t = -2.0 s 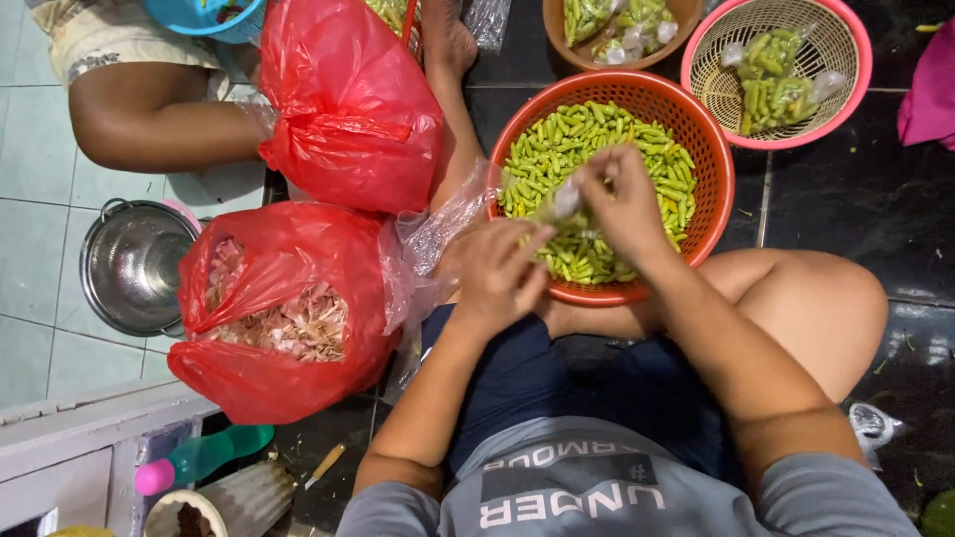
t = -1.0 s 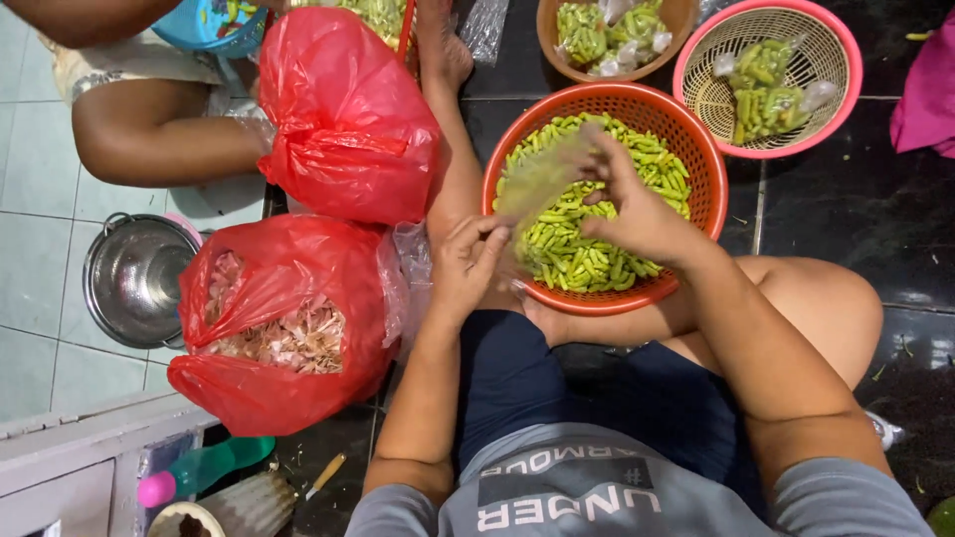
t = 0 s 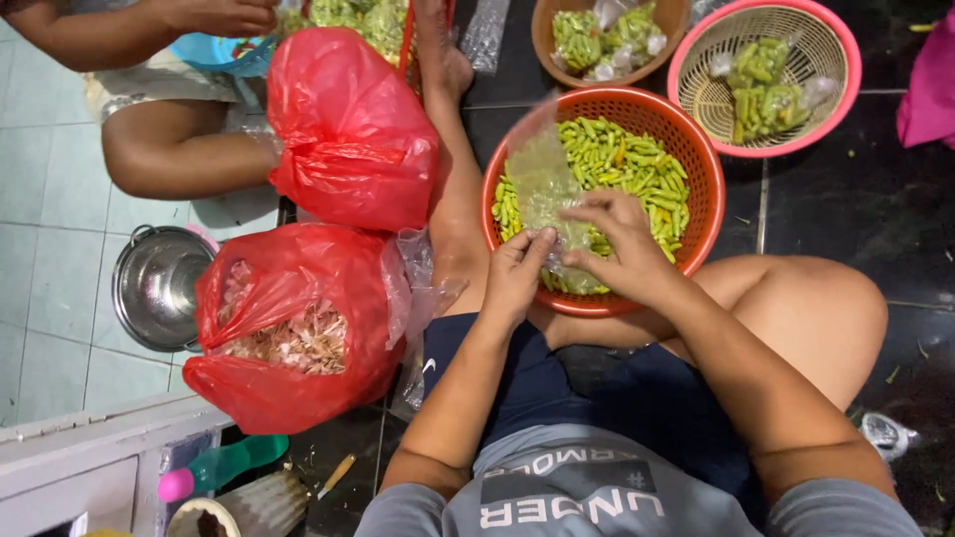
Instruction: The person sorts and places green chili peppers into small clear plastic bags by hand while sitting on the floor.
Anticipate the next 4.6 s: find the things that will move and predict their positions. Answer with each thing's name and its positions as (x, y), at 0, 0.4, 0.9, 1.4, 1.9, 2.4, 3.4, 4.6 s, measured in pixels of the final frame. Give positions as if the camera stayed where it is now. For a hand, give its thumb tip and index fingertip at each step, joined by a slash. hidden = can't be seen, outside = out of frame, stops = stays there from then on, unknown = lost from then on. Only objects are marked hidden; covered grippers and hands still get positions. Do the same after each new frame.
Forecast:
small clear plastic bag for chilies: (546, 197) (550, 243) (554, 241) (546, 233) (560, 245) (562, 247) (544, 241) (552, 232)
left hand: (549, 233)/(558, 244) (524, 232)/(536, 248) (531, 235)/(536, 241) (543, 249)/(534, 240) (551, 261)/(546, 244) (559, 252)/(558, 245) (570, 254)/(528, 213) (571, 249)/(533, 205)
right hand: (560, 260)/(561, 211) (577, 230)/(575, 241) (579, 225)/(575, 238) (551, 266)/(557, 258) (563, 261)/(573, 235) (577, 251)/(567, 247) (573, 280)/(558, 214) (590, 213)/(566, 195)

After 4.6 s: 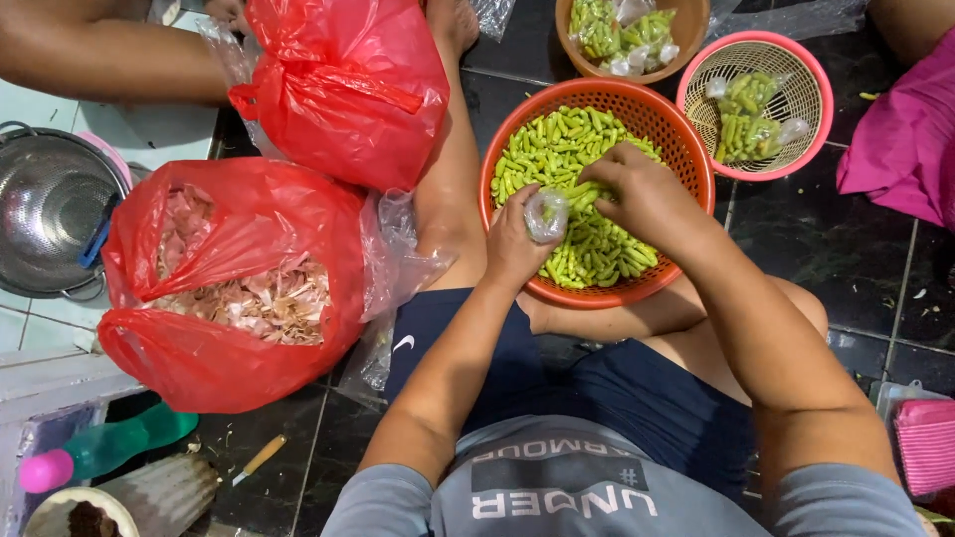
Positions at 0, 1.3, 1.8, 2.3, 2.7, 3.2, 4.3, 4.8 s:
right hand: (606, 202)/(584, 179) (586, 280)/(576, 232) (605, 238)/(592, 213) (579, 229)/(557, 202) (562, 224)/(539, 205) (547, 215)/(535, 200) (613, 274)/(614, 234) (629, 254)/(621, 234)

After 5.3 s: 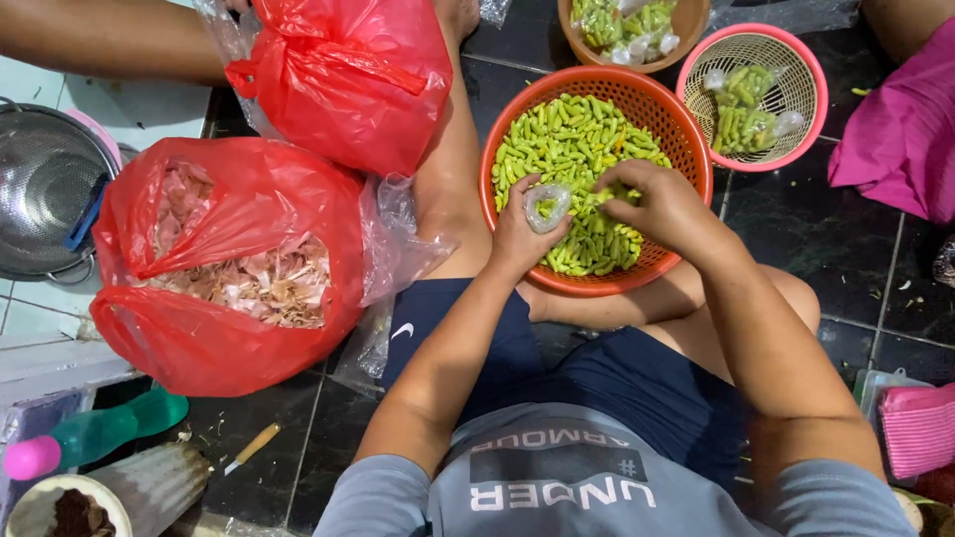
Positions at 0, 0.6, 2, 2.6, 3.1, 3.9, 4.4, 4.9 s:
small clear plastic bag for chilies: (546, 207) (539, 204) (586, 208) (597, 242) (598, 220) (603, 220) (602, 272) (585, 267)
left hand: (569, 220)/(534, 176) (563, 220)/(534, 172) (598, 264)/(587, 159) (565, 246)/(568, 242) (561, 235)/(564, 229) (537, 192)/(528, 230) (569, 272)/(601, 218) (572, 255)/(569, 177)
right hand: (608, 208)/(600, 191) (560, 197)/(545, 186) (614, 200)/(619, 187) (763, 173)/(810, 126) (818, 130)/(844, 117) (573, 217)/(558, 241) (572, 222)/(558, 225) (582, 229)/(584, 236)

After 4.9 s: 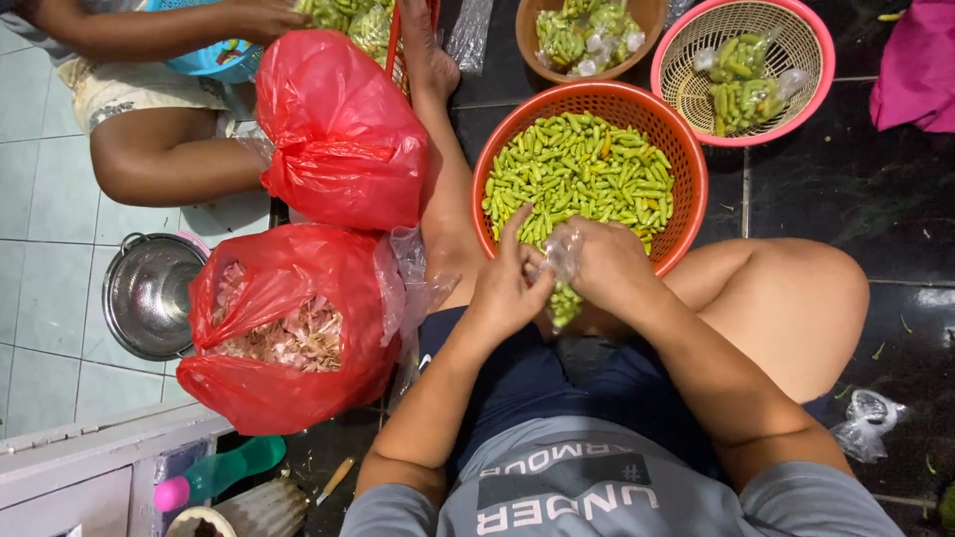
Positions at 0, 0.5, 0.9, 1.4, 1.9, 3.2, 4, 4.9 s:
small clear plastic bag for chilies: (564, 283) (557, 282) (540, 287) (547, 275) (541, 270) (575, 49) (623, 33) (623, 33)
small clear plastic bag for chilies: hidden hidden hidden hidden hidden (416, 290) (458, 260) (539, 194)
left hand: (545, 275)/(525, 207) (520, 245)/(499, 217) (538, 261)/(509, 201) (547, 255)/(545, 228) (545, 274)/(537, 225) (447, 317)/(417, 284) (445, 248)/(413, 195) (536, 233)/(536, 240)
right hand: (557, 249)/(566, 253) (534, 262)/(534, 254) (550, 264)/(543, 222) (550, 248)/(548, 235) (548, 257)/(550, 253) (590, 32)/(595, 15) (524, 292)/(517, 271) (560, 222)/(580, 164)

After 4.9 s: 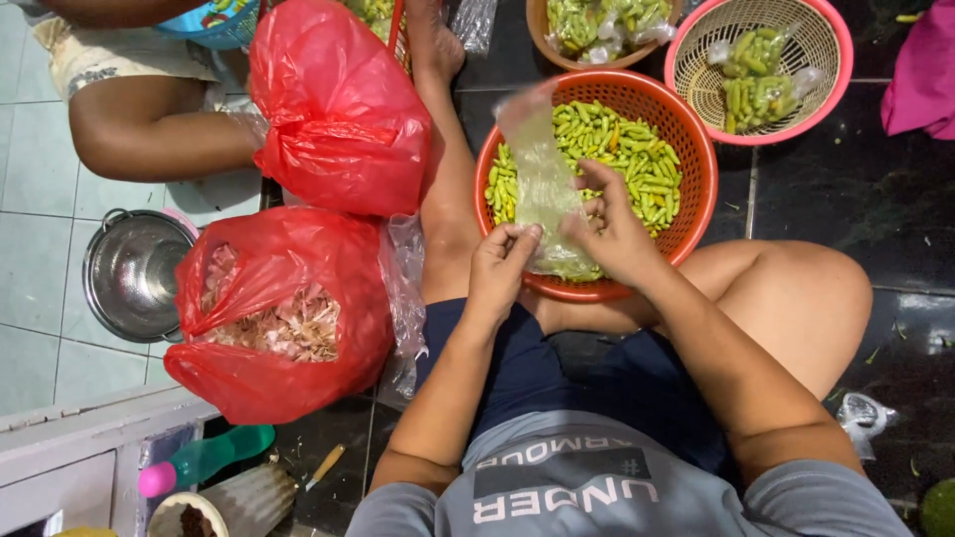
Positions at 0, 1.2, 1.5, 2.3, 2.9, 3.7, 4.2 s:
small clear plastic bag for chilies: (543, 191) (532, 232) (548, 228) (556, 254) (555, 253) (545, 254) (532, 250)
left hand: (539, 231)/(538, 238) (520, 238)/(511, 224) (534, 248)/(519, 204) (549, 272)/(544, 227) (550, 259)/(545, 246) (566, 281)/(540, 220) (556, 270)/(522, 211)
right hand: (564, 220)/(586, 160) (577, 221)/(566, 237) (562, 232)/(560, 225) (554, 246)/(558, 234) (558, 258)/(561, 209) (558, 216)/(545, 210) (524, 221)/(517, 180)

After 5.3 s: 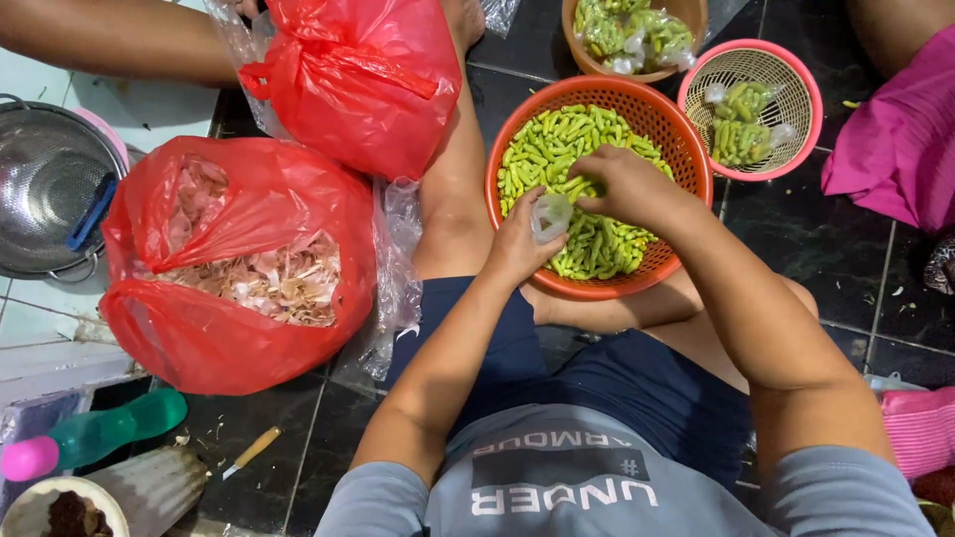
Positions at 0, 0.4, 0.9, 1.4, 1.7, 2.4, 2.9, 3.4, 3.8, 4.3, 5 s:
small clear plastic bag for chilies: (549, 218) (546, 220) (552, 217) (558, 216) (562, 222) (578, 230) (578, 234) (584, 231) (582, 230) (575, 229) (574, 232)
left hand: (568, 240)/(542, 187) (575, 233)/(545, 184) (574, 234)/(544, 184) (583, 237)/(554, 186) (569, 214)/(569, 193) (568, 219)/(562, 211) (573, 217)/(569, 214) (570, 217)/(567, 214) (568, 214)/(565, 211) (562, 210)/(559, 207) (554, 213)/(555, 209)
right hand: (583, 201)/(575, 177) (568, 214)/(550, 203) (562, 206)/(555, 180) (569, 213)/(570, 189) (564, 221)/(569, 201) (587, 218)/(591, 194) (594, 223)/(586, 217) (592, 230)/(606, 188) (604, 227)/(595, 200) (634, 207)/(627, 189) (599, 222)/(572, 207)

